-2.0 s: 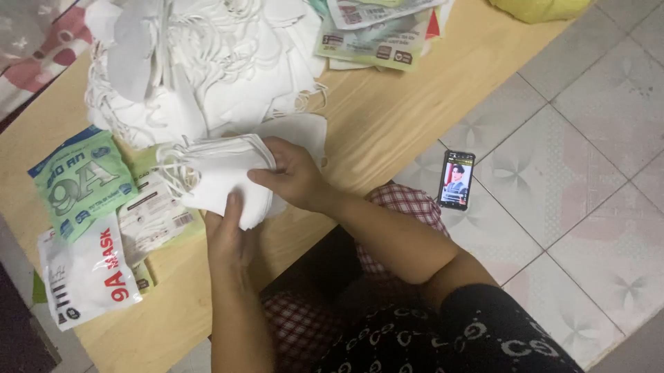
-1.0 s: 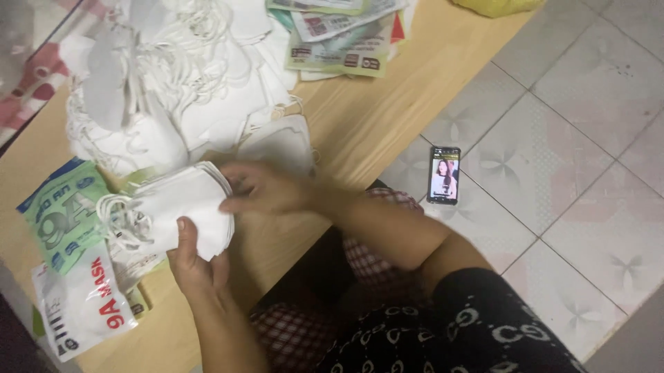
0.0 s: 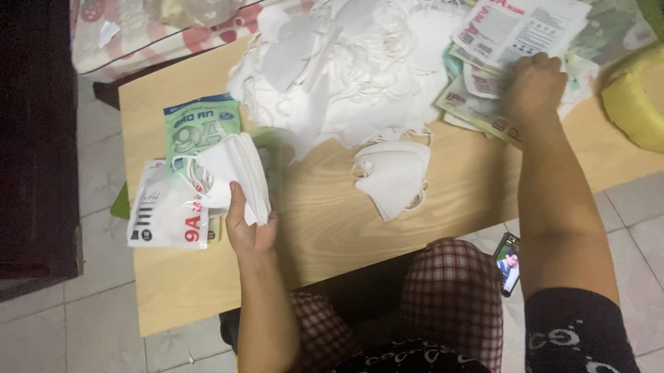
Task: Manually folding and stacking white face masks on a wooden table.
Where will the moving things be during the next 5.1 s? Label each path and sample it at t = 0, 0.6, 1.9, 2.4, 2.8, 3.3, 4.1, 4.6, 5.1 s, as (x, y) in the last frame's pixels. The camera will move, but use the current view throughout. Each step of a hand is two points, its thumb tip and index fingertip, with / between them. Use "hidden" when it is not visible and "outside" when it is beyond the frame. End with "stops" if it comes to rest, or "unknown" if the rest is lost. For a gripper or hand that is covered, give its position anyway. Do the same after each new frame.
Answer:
thick stack of white face masks: (232, 178) (231, 180) (228, 184) (328, 174) (348, 169) (340, 172) (339, 193) (344, 185) (290, 195)
clear 9A MASK bag with barcode: (519, 31) (520, 22) (326, 169) (335, 223) (302, 200) (294, 212) (283, 183) (318, 180) (311, 203)
left hand: (235, 183)/(244, 176) (234, 188)/(239, 179) (229, 192)/(231, 170) (330, 193)/(324, 186) (317, 194)/(319, 191) (322, 191)/(322, 188) (315, 192)/(310, 185) (332, 196)/(331, 184) (331, 217)/(315, 195)
right hand: (515, 92)/(523, 69) (519, 93)/(520, 83) (303, 218)/(303, 212) (337, 190)/(336, 168) (358, 176)/(356, 163) (351, 179)/(347, 166) (340, 193)/(348, 172) (325, 205)/(325, 184) (324, 221)/(317, 208)

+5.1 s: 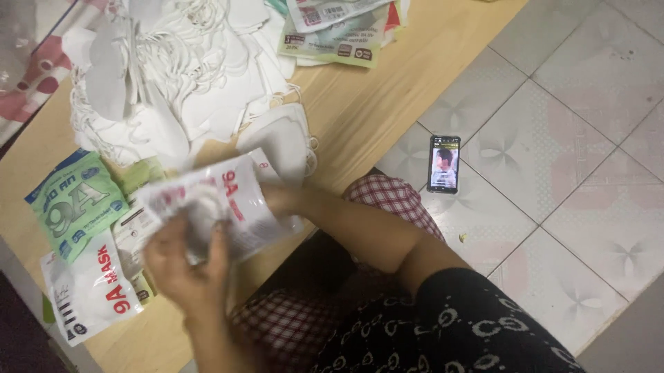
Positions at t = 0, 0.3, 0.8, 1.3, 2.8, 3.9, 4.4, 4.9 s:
clear 9A MASK bag with barcode: (220, 209) (256, 244) (203, 231) (97, 296) (110, 301) stops
small stack of white face masks: hidden hidden hidden hidden (190, 190) (252, 194) (257, 193) (250, 197)
left hand: (219, 223)/(186, 212) (243, 243)/(232, 223) (169, 231)/(167, 231) (49, 327)/(48, 334) (148, 220)/(153, 223) (207, 202)/(212, 200) (215, 199)/(219, 196) (214, 195)/(222, 187)
right hand: (260, 214)/(248, 205) (262, 227)/(245, 215) (230, 185)/(235, 172) (273, 132)/(273, 115) (282, 178)/(274, 185) (269, 166)/(278, 175) (288, 161)/(282, 157) (252, 171)/(250, 155)

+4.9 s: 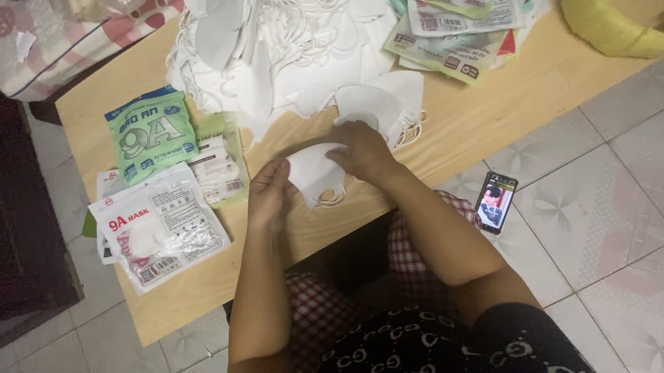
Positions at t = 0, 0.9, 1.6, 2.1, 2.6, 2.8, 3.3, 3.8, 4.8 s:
small stack of white face masks: (315, 173) (302, 175) (302, 161) (302, 158) (302, 172) (302, 171) (302, 171) (286, 166) (303, 164)
left hand: (286, 161)/(294, 157) (272, 158)/(271, 148) (266, 162)/(265, 157) (274, 160)/(266, 161) (270, 158)/(265, 161) (270, 154)/(264, 161) (261, 163)/(256, 168) (245, 161)/(242, 164) (264, 155)/(267, 150)
right hand: (327, 149)/(327, 135) (315, 155)/(310, 149) (316, 141)/(313, 130) (318, 147)/(310, 128) (309, 160)/(297, 137) (314, 162)/(297, 135) (312, 155)/(302, 131) (331, 154)/(325, 138) (330, 133)/(325, 133)

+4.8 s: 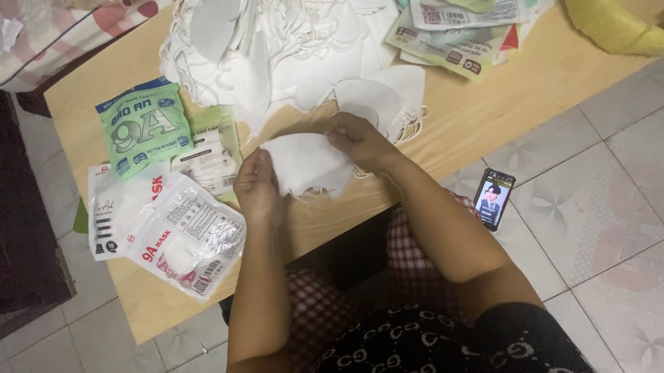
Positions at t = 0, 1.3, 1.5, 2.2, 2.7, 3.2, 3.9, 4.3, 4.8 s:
small stack of white face masks: (303, 163) (295, 163) (290, 164) (304, 164) (293, 157) (286, 157) (314, 165) (297, 161) (299, 159)
white face mask: (367, 100) (358, 117) (331, 141) (306, 160) hidden hidden hidden hidden hidden
white face mask: hidden hidden hidden (372, 122) (357, 138) (341, 147) (315, 164) hidden hidden
left hand: (263, 153)/(265, 148) (263, 155)/(262, 151) (268, 153)/(267, 149) (278, 152)/(276, 145) (262, 155)/(257, 148) (267, 154)/(262, 146) (288, 155)/(281, 147) (266, 153)/(259, 150) (270, 153)/(261, 148)
right hand: (331, 131)/(325, 131) (378, 98)/(380, 89) (347, 124)/(350, 111) (312, 139)/(315, 128) (374, 121)/(375, 102) (351, 122)/(346, 115) (319, 136)/(319, 132) (383, 98)/(406, 69) (394, 81)/(389, 64)

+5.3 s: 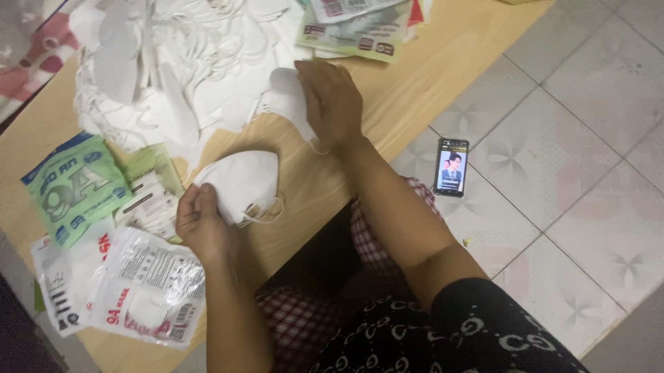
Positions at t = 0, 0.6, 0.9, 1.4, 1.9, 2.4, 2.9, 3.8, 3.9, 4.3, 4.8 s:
small stack of white face masks: (240, 184) (246, 177) (245, 175) (241, 179) (231, 177) (226, 174) (226, 171) (235, 175) (231, 179) (223, 176) (241, 174)
white face mask: (289, 98) (236, 167) (231, 176) hidden hidden hidden hidden hidden hidden hidden hidden
white face mask: hidden (311, 98) (311, 98) (311, 98) (311, 98) (289, 98) (289, 105) (244, 117) (235, 132) (231, 140) (238, 159)
left hand: (207, 187)/(195, 185) (216, 183)/(211, 177) (212, 187)/(211, 183) (180, 196)/(190, 184) (219, 181)/(182, 169) (210, 179)/(202, 168) (212, 173)/(204, 160) (195, 156)/(207, 154) (188, 161)/(204, 153) (198, 159)/(200, 157) (209, 167)/(216, 158)
right hand: (306, 79)/(296, 64) (273, 125)/(271, 121) (269, 132)/(269, 130) (259, 140)/(263, 136) (246, 136)/(243, 134) (286, 97)/(283, 90) (326, 87)/(321, 72) (260, 89)/(265, 81) (245, 111)/(246, 86) (251, 118)/(242, 95) (253, 132)/(239, 117)

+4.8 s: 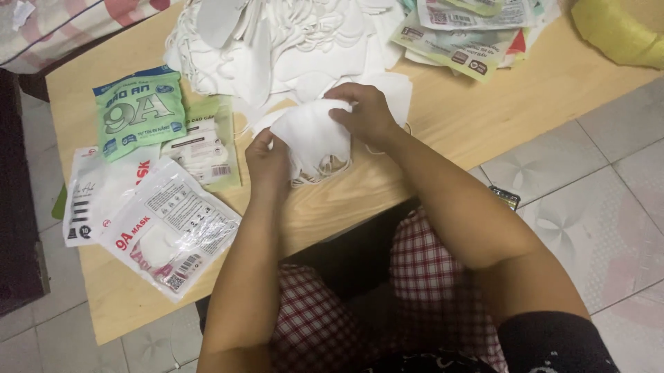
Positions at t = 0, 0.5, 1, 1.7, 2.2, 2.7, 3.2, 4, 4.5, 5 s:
small stack of white face masks: (306, 147) (301, 143) (313, 143) (305, 145) (303, 140) (302, 140) (298, 143) (299, 133) (294, 134) (295, 140)
white face mask: (392, 93) (392, 93) (392, 93) (363, 103) (361, 88) (367, 87) (334, 80) (307, 127) hidden hidden
white face mask: hidden hidden hidden hidden hidden hidden (377, 89) (377, 89) (367, 91) (360, 73)
left hand: (281, 130)/(290, 125) (269, 126)/(279, 125) (286, 126)/(294, 128) (289, 134)/(293, 126) (290, 129)/(290, 121) (289, 129)/(288, 122) (270, 110)/(281, 118) (273, 118)/(273, 116) (263, 123)/(254, 102) (264, 125)/(267, 117)
right hand: (331, 113)/(324, 95) (354, 103)/(350, 98) (346, 111)/(342, 106) (379, 87)/(382, 81) (375, 84)/(392, 77) (395, 88)/(389, 70) (337, 67)/(341, 65) (314, 105)/(318, 93) (387, 86)/(401, 61) (377, 65)/(383, 42)

